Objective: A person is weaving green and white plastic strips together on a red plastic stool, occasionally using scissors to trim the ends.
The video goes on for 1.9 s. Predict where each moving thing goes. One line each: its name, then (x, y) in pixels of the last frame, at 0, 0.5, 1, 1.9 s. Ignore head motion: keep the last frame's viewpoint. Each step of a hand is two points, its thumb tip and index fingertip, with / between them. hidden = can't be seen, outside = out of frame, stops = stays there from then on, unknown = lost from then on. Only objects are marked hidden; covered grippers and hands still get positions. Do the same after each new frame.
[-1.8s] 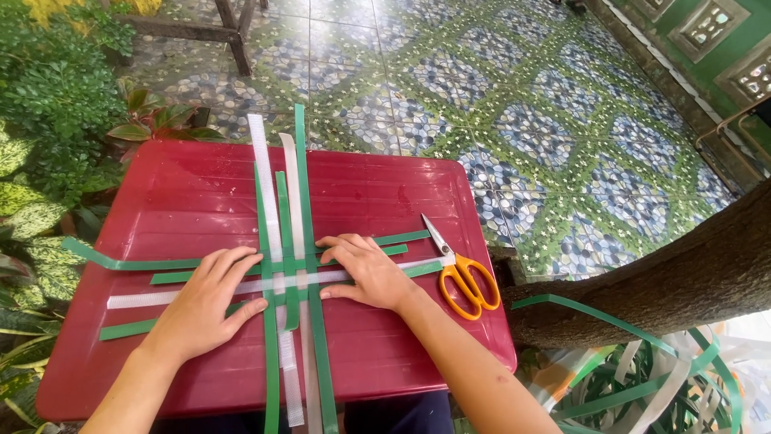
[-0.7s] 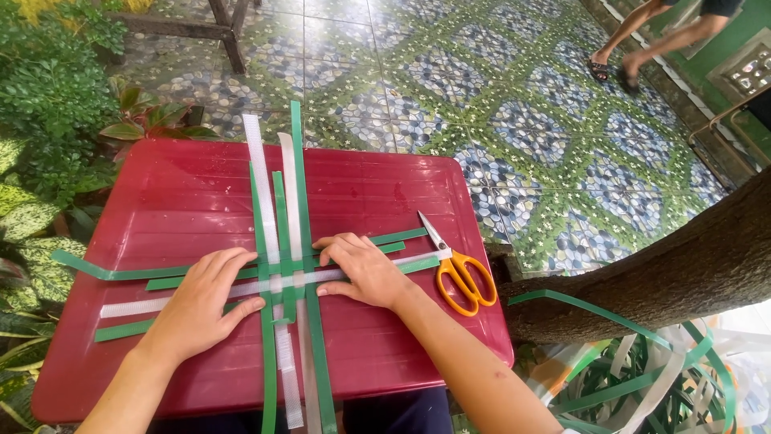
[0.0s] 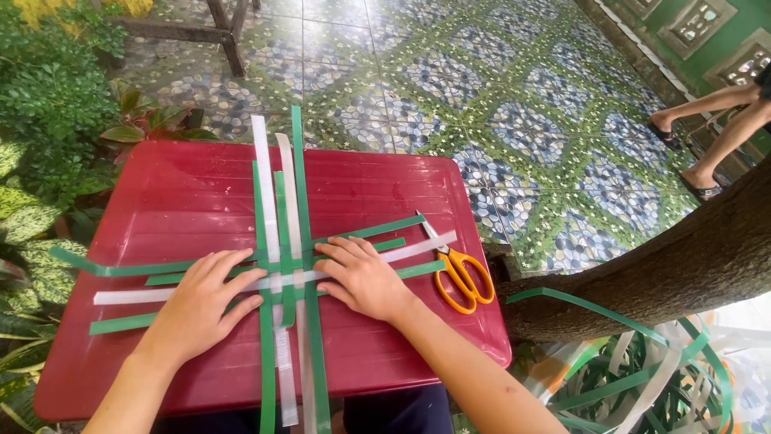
left hand: (259, 301)/(264, 273) (271, 307)/(271, 269) (274, 305)/(274, 273) (244, 312)/(242, 281)
right hand: (319, 287)/(318, 270) (304, 296)/(311, 258) (290, 286)/(304, 242) (315, 347)/(313, 327)

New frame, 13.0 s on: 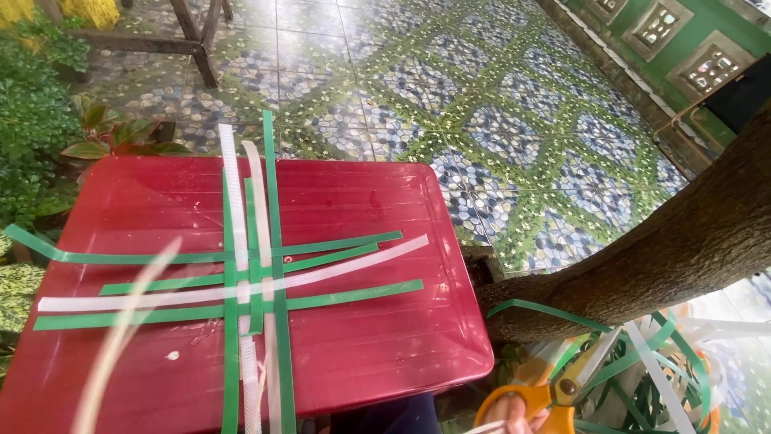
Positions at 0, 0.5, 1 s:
orange-handled scissors: hidden (591, 393) (541, 373)
frayed white strip: (108, 356) (418, 303) (489, 300)
left hand: (505, 401)/(501, 396) (309, 400)/(308, 377) (194, 433)/(187, 393)

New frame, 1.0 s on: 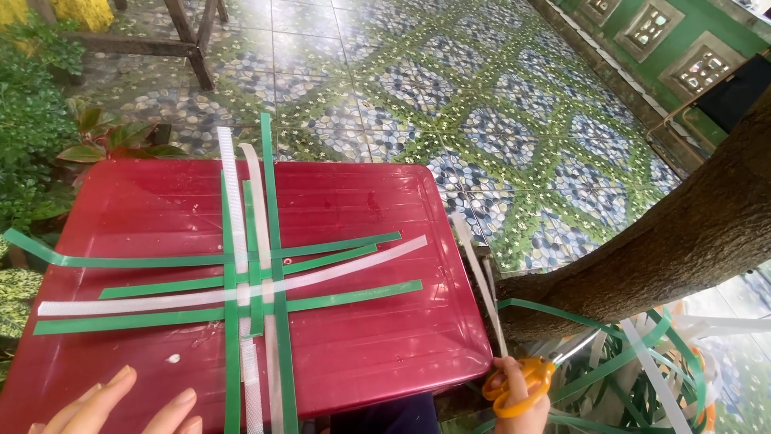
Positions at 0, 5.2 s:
left hand: outside/(188, 397) (346, 379)/(348, 383)

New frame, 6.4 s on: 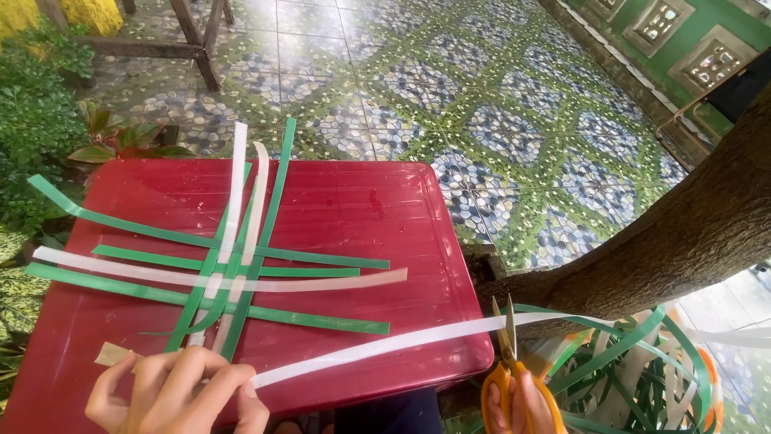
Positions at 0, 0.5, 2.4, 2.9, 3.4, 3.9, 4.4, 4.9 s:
orange-handled scissors: (512, 369) (511, 373) (499, 350) (502, 340) (425, 243) (413, 227) stops
white strip with tan end: (307, 366) (303, 374) hidden hidden (347, 423) (364, 407) (409, 313) (343, 293)
right hand: (535, 389)/(510, 381) (522, 382)/(504, 371) (480, 350)/(499, 410) (493, 338)/(488, 392) (424, 264)/(440, 256) (523, 240)/(482, 219) (473, 282)/(408, 252) (356, 303)/(328, 328)

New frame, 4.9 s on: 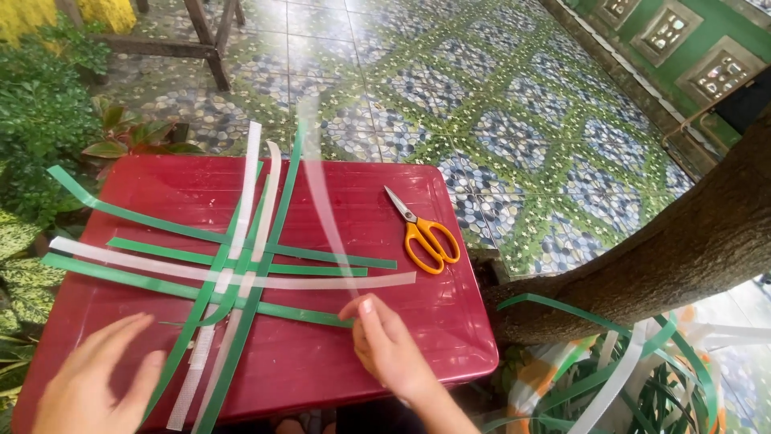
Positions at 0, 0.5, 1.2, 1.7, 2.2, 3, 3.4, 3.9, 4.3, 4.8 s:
woven green and white strips: (236, 280) (248, 281) (294, 289) (292, 289) stops
white strip with tan end: (354, 289) (370, 268) (346, 274) (341, 269) (331, 276) (396, 241) (372, 263) (360, 266) (362, 272) (378, 245)
left hand: (163, 356)/(157, 315) (234, 362)/(240, 335) (259, 325)/(276, 300) (315, 292)/(307, 252) (310, 293)/(303, 250) stops
right hand: (367, 299)/(339, 324) (367, 273)/(361, 275) (347, 275)/(350, 261) (345, 274)/(345, 258) (331, 278)/(332, 264) (402, 248)/(408, 252) (376, 261)/(385, 246) (362, 286)/(395, 294) (390, 340)/(398, 332) (461, 265)/(458, 266)

